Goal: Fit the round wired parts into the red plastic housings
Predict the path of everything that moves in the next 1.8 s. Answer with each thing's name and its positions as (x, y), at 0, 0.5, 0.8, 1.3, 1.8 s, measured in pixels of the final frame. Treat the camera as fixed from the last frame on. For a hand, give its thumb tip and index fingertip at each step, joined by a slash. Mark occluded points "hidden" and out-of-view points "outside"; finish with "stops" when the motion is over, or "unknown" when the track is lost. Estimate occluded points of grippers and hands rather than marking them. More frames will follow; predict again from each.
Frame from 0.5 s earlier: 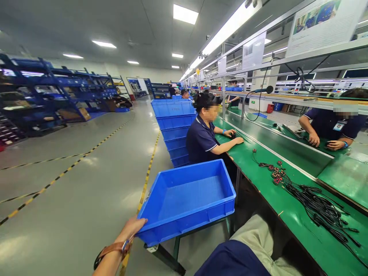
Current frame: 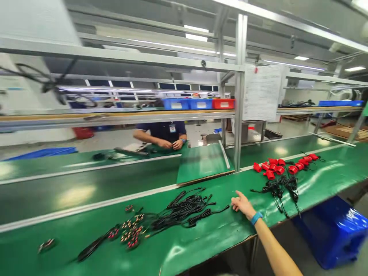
bundle of black cables with round wired parts: (175, 213) (175, 213) (175, 213) (169, 225) (195, 215)
right hand: (234, 192)/(234, 190) (244, 186)/(244, 184) (230, 200)/(232, 198) (158, 233)/(166, 214) (202, 220)/(198, 204)

